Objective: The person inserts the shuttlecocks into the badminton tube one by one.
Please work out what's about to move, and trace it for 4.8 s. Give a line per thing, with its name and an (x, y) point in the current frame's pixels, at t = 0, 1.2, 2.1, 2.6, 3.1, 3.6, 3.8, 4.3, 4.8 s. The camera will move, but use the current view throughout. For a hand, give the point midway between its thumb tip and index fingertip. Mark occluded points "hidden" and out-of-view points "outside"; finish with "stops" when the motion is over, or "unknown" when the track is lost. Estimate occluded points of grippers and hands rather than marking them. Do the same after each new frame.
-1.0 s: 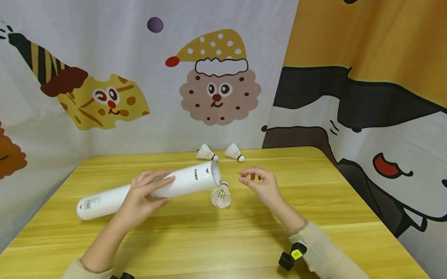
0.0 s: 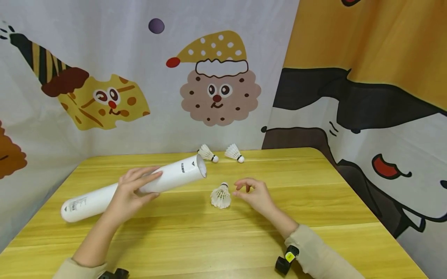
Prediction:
white feather shuttlecock: (221, 196) (223, 196) (225, 196) (227, 187) (229, 178) (223, 171) (219, 171) (214, 175) (212, 176)
right hand: (235, 189) (233, 195) (235, 190) (239, 182) (241, 174) (234, 166) (229, 167) (218, 169) (213, 171)

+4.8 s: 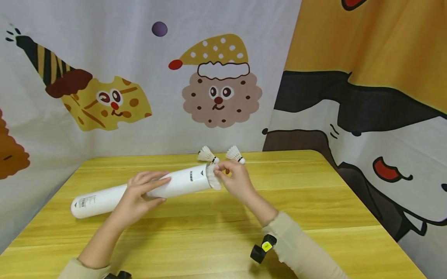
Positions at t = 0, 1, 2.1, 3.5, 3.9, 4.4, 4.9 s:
right hand: (215, 172) (208, 175) (223, 165) (232, 148) (229, 149) (229, 152) (234, 158)

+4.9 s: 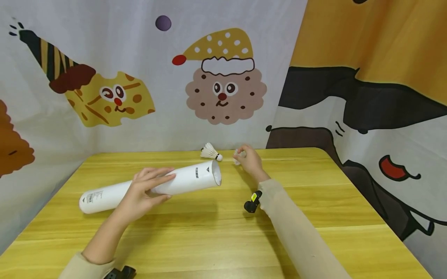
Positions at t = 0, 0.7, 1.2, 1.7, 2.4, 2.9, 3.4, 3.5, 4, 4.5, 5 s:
white feather shuttlecock: (239, 158) (241, 161) (245, 164) (246, 163) (241, 163) (233, 171) (226, 178) (225, 178) (221, 177) (220, 178) hidden
right hand: (237, 155) (244, 156) (249, 157) (252, 155) (251, 153) (242, 160) (232, 167) (231, 169) (222, 175) (220, 176) (217, 179)

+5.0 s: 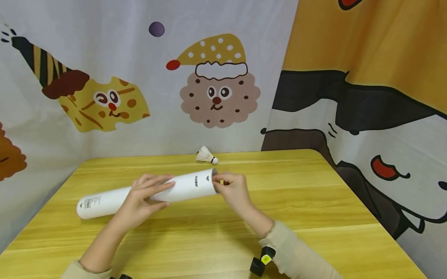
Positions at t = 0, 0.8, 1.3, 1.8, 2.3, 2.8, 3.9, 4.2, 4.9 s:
white badminton tube: (148, 195) (147, 194) (147, 194) (146, 194) (145, 195) (141, 195) stops
left hand: (171, 196) (171, 196) (170, 196) (168, 196) (166, 198) (161, 199) stops
right hand: (212, 182) (214, 176) (223, 166) (224, 160) (217, 158) (211, 154) (203, 148) (200, 150) (202, 159)

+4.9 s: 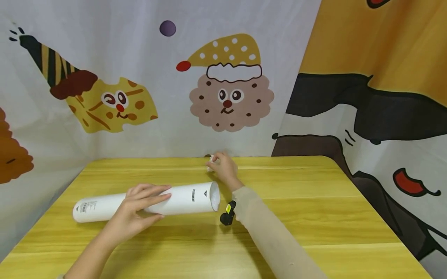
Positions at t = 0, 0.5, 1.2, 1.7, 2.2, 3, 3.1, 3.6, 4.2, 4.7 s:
white feather shuttlecock: (211, 164) (212, 168) (217, 172) (223, 173) (229, 169) (243, 176) (243, 178) (242, 192) (231, 203) (227, 203)
right hand: (210, 164) (213, 162) (219, 164) (227, 164) (234, 160) (251, 164) (253, 166) (249, 178) (236, 189) (233, 193)

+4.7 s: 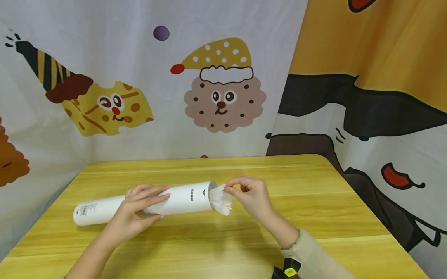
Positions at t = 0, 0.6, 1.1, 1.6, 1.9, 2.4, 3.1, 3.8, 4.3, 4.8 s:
left hand: (166, 209) (169, 211) (170, 212) (171, 211) (170, 210) (171, 209) (173, 204) (174, 202) (174, 202) (177, 204)
right hand: (227, 190) (219, 193) (215, 194) (215, 193) (213, 192) (217, 187) (241, 181) (262, 183) (277, 187) (284, 190)

